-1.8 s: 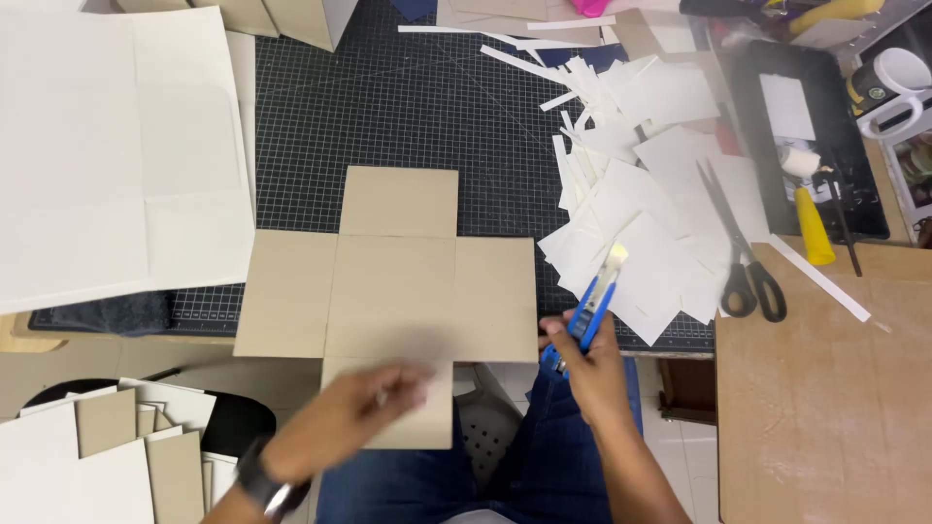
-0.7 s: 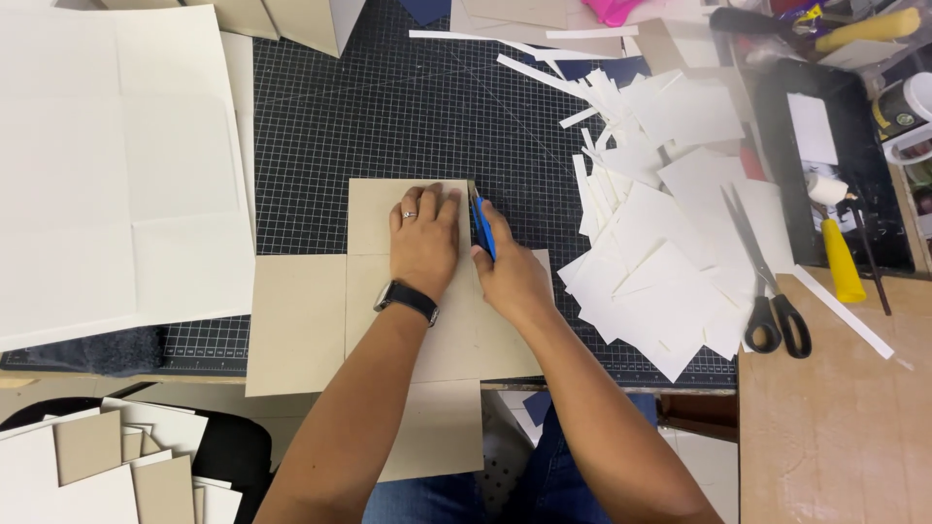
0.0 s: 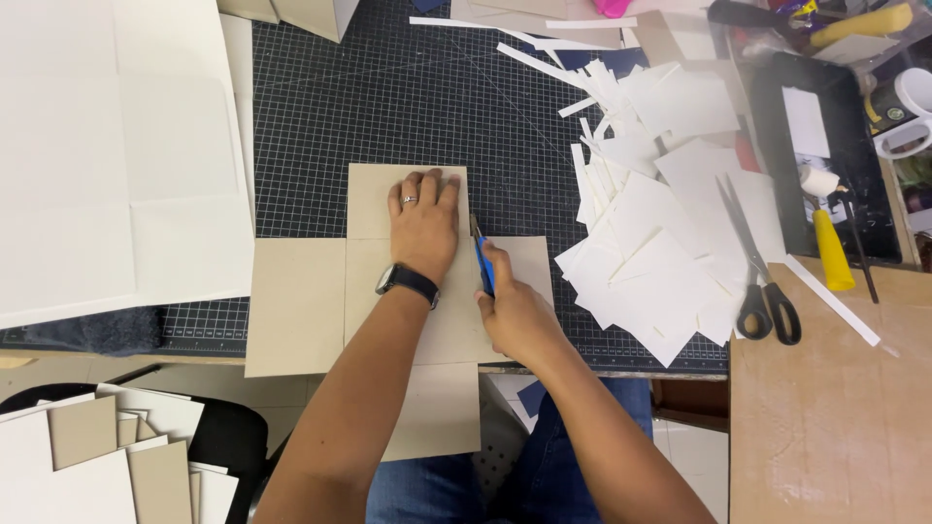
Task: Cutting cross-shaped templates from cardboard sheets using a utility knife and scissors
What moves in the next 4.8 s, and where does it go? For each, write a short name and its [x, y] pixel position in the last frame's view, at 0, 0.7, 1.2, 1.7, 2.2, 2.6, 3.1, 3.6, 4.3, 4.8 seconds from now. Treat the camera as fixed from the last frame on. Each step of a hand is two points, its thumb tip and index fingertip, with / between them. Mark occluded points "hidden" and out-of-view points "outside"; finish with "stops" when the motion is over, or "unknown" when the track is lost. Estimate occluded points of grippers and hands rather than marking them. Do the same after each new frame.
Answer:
blue utility knife: [484, 262] [565, 306] [538, 360] [540, 368] [531, 363] [538, 376] [550, 374] [587, 334] [494, 308] [488, 301]
trimmed cardboard cross template: [409, 301] [411, 307] [389, 346] outside [82, 505] stops
cardboard cross on white sheet: [95, 153] [95, 153] [95, 153] [95, 153] [95, 153] outside [126, 169] [385, 207] stops
left hand: [453, 203]/[456, 183] [262, 366]/[195, 351] [178, 456]/[218, 418] outside outside outside [71, 473]/[127, 368] [526, 324]/[518, 304] [463, 278]/[455, 255] [463, 279]/[457, 256]
right hand: [483, 296]/[484, 255] [541, 326]/[579, 284] [517, 378]/[543, 333] [522, 393]/[546, 339] [514, 387]/[542, 332] [525, 402]/[551, 344] [531, 402]/[567, 341] [575, 364]/[605, 314] [489, 333]/[491, 285] [488, 328]/[485, 284]

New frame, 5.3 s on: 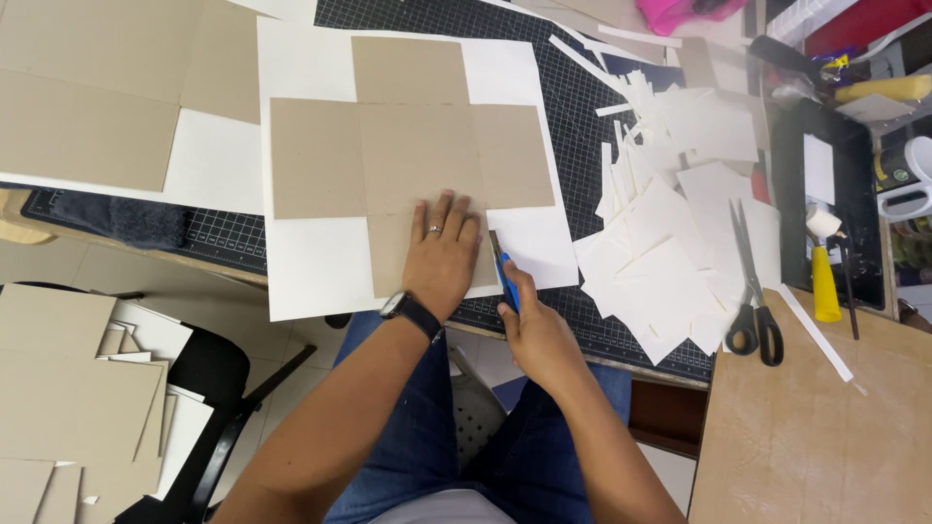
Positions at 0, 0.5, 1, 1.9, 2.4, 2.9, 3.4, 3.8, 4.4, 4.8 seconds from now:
blue utility knife: [507, 278] [514, 312] [522, 345] [522, 296] [482, 260] [473, 256] [481, 265] [496, 292] [515, 324] [532, 340]
cardboard cross on white sheet: [419, 159] [419, 159] [419, 159] [472, 146] stops
left hand: [479, 239]/[475, 218] [478, 240]/[474, 219] [479, 237]/[474, 219] [457, 221]/[461, 202] [440, 209]/[436, 194] [440, 209]/[435, 195] [439, 208]/[434, 193] [439, 207]/[433, 193] [439, 205]/[433, 192] [437, 194]/[424, 185]
right hand: [504, 308]/[507, 272] [512, 345]/[513, 304] [520, 382]/[523, 334] [514, 322]/[523, 272] [476, 283]/[480, 239] [474, 281]/[474, 240] [489, 296]/[484, 256] [502, 328]/[497, 284] [520, 360]/[512, 311] [531, 371]/[530, 321]

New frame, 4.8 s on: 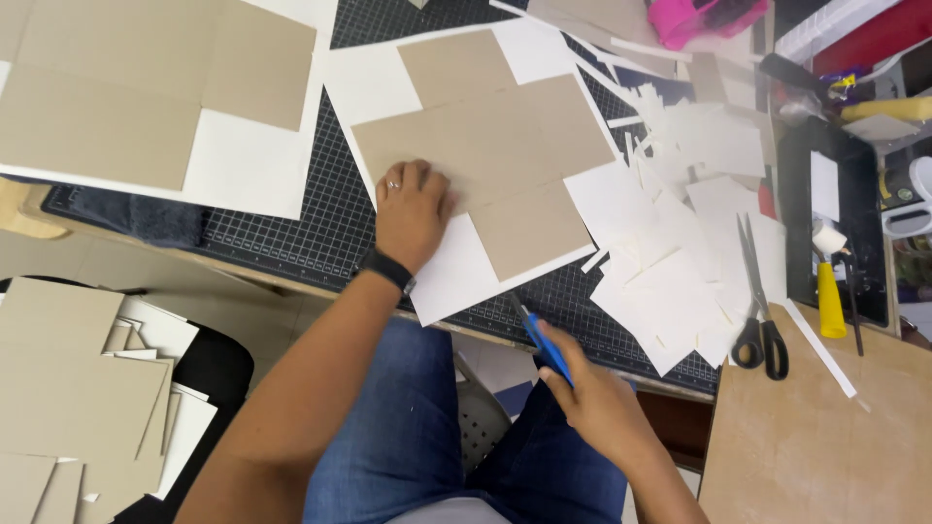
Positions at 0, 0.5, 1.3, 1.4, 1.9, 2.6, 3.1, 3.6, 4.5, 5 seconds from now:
blue utility knife: [545, 342] [618, 265] [559, 264] [553, 263] [543, 258] [541, 286] [544, 335] [580, 307] [615, 251] [581, 201]
cardboard cross on white sheet: [484, 148] [487, 157] [467, 157] [468, 153] [468, 153] [468, 153] [468, 153] [468, 153] [434, 184] [428, 184]
white paper corner offcut: hidden hidden hidden hidden hidden hidden [564, 250] [567, 256] [632, 281] [632, 281]
left hand: [454, 194]/[440, 185] [413, 192]/[391, 159] [496, 257]/[496, 231] [509, 245]/[513, 223] [512, 242]/[515, 222] [511, 242]/[512, 221] [512, 237]/[513, 219] [512, 239]/[515, 223] [524, 223]/[537, 208] [539, 209]/[542, 193]
right hand: [544, 373]/[543, 324] [606, 269]/[605, 263] [548, 285]/[565, 242] [546, 283]/[555, 241] [537, 280]/[545, 239] [538, 318]/[541, 278] [540, 367]/[544, 317] [569, 340]/[578, 292] [605, 267]/[621, 235] [571, 215]/[581, 183]

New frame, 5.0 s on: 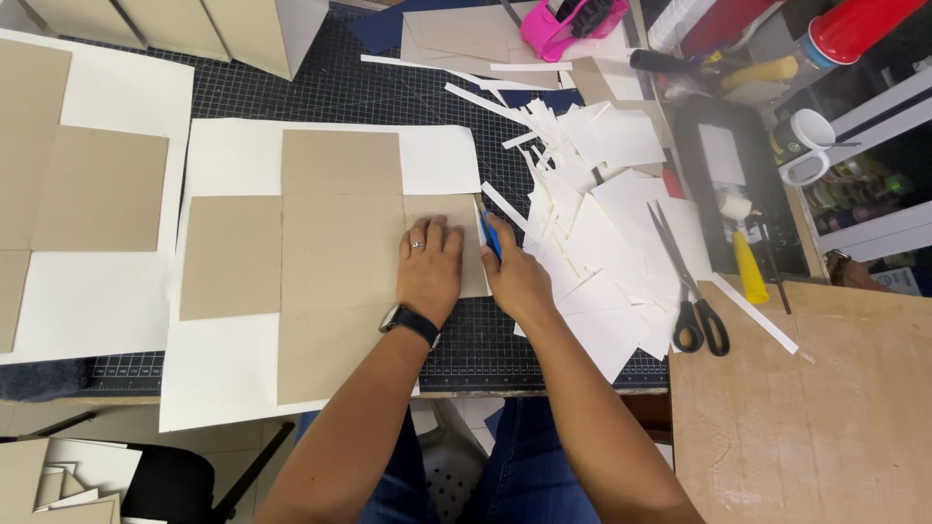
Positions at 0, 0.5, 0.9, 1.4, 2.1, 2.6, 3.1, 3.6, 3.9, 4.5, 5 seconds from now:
blue utility knife: [491, 236] [488, 234] [491, 251] [498, 289] [510, 351] [527, 303] [555, 314] [434, 329] [427, 323] [418, 310] [428, 325]
cardboard cross on white sheet: [342, 250] [342, 250] [342, 250] [342, 250] [342, 250] [349, 251] [389, 228] [420, 202] [413, 206] stops
thin white paper strip: hidden hidden hidden [484, 243] [496, 253] [509, 290] [509, 290] hidden hidden hidden hidden
left hand: [459, 248]/[458, 232] [457, 250]/[460, 232] [458, 250]/[459, 234] [458, 250]/[459, 234] [459, 251]/[458, 236] [394, 309]/[388, 287] [416, 339]/[408, 313] [384, 276]/[381, 260] stops
right hand: [484, 252]/[487, 218] [486, 249]/[484, 222] [490, 270]/[487, 240] [495, 314]/[494, 281] [508, 381]/[507, 340] [522, 329]/[525, 291] [544, 339]/[559, 300] [430, 352]/[431, 303] [423, 344]/[420, 298] [427, 340]/[419, 298] [439, 359]/[429, 316]

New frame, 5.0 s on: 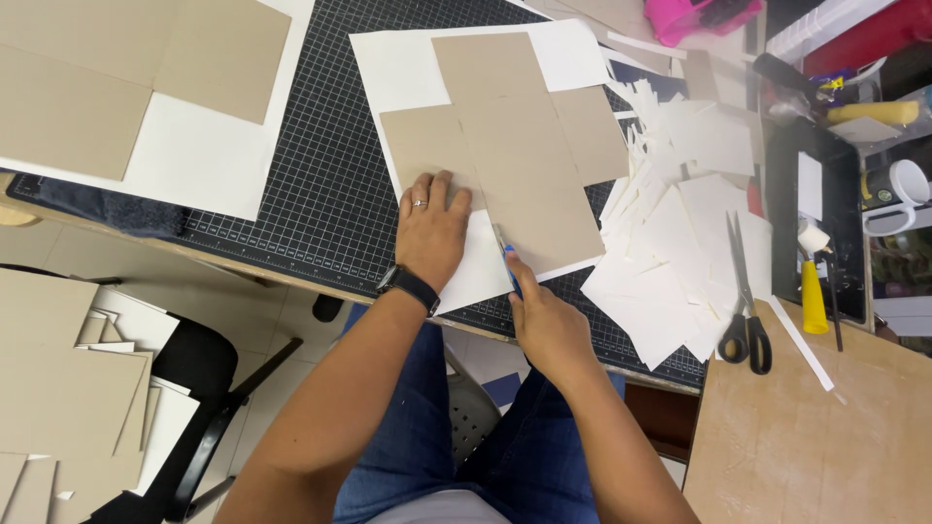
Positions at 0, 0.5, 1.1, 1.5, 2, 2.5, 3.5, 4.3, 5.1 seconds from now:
blue utility knife: [511, 266] [522, 295] [532, 325] [553, 356] [599, 277] [623, 177] [554, 244] [552, 266] [554, 307]
cardboard cross on white sheet: [517, 150] [517, 150] [517, 150] [519, 149] [507, 152] [478, 134] [493, 137] stops
left hand: [466, 212]/[464, 198] [466, 212]/[464, 199] [465, 212]/[464, 197] [468, 206]/[461, 192] [426, 153]/[406, 129] [435, 261]/[412, 227] [520, 241]/[521, 220] stops
right hand: [516, 301]/[513, 259] [525, 327]/[521, 284] [537, 356]/[531, 311] [549, 385]/[546, 335] [599, 281]/[597, 273] [618, 183]/[627, 178] [550, 263]/[559, 227] [552, 289]/[555, 255] [550, 340]/[554, 297]

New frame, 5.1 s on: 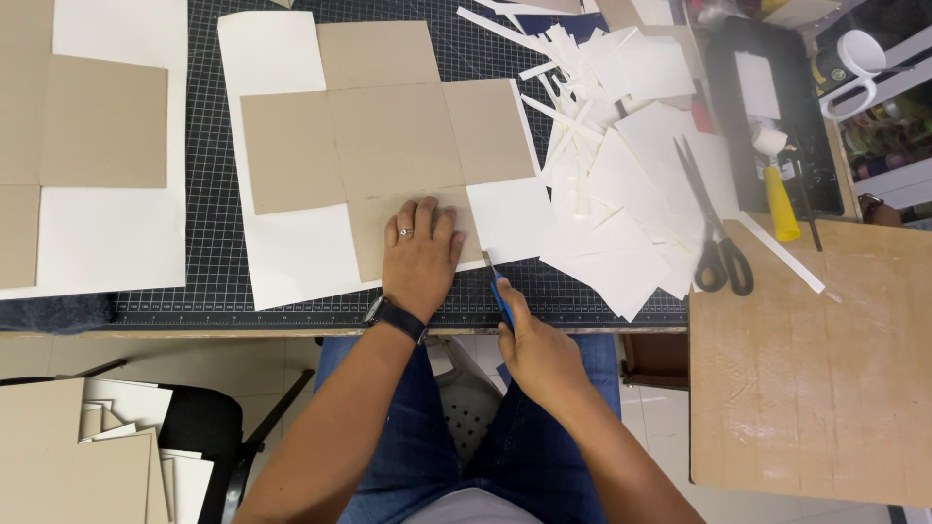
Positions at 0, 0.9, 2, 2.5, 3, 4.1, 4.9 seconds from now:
blue utility knife: [502, 297] [545, 280] [517, 160] [514, 164] [524, 201] [530, 246] [550, 259]
cardboard cross on white sheet: [395, 140] [394, 143] [366, 186] stops
white paper corner offcut: [511, 218] [537, 230] [584, 209] stops
left hand: [460, 236]/[451, 212] [473, 235]/[476, 221] [477, 179]/[476, 167] stops
right hand: [505, 331]/[501, 286] [545, 307]/[543, 266] [510, 178]/[512, 140] [514, 188]/[511, 157] [527, 225]/[523, 194] [531, 279]/[529, 243] [548, 285]/[546, 246]

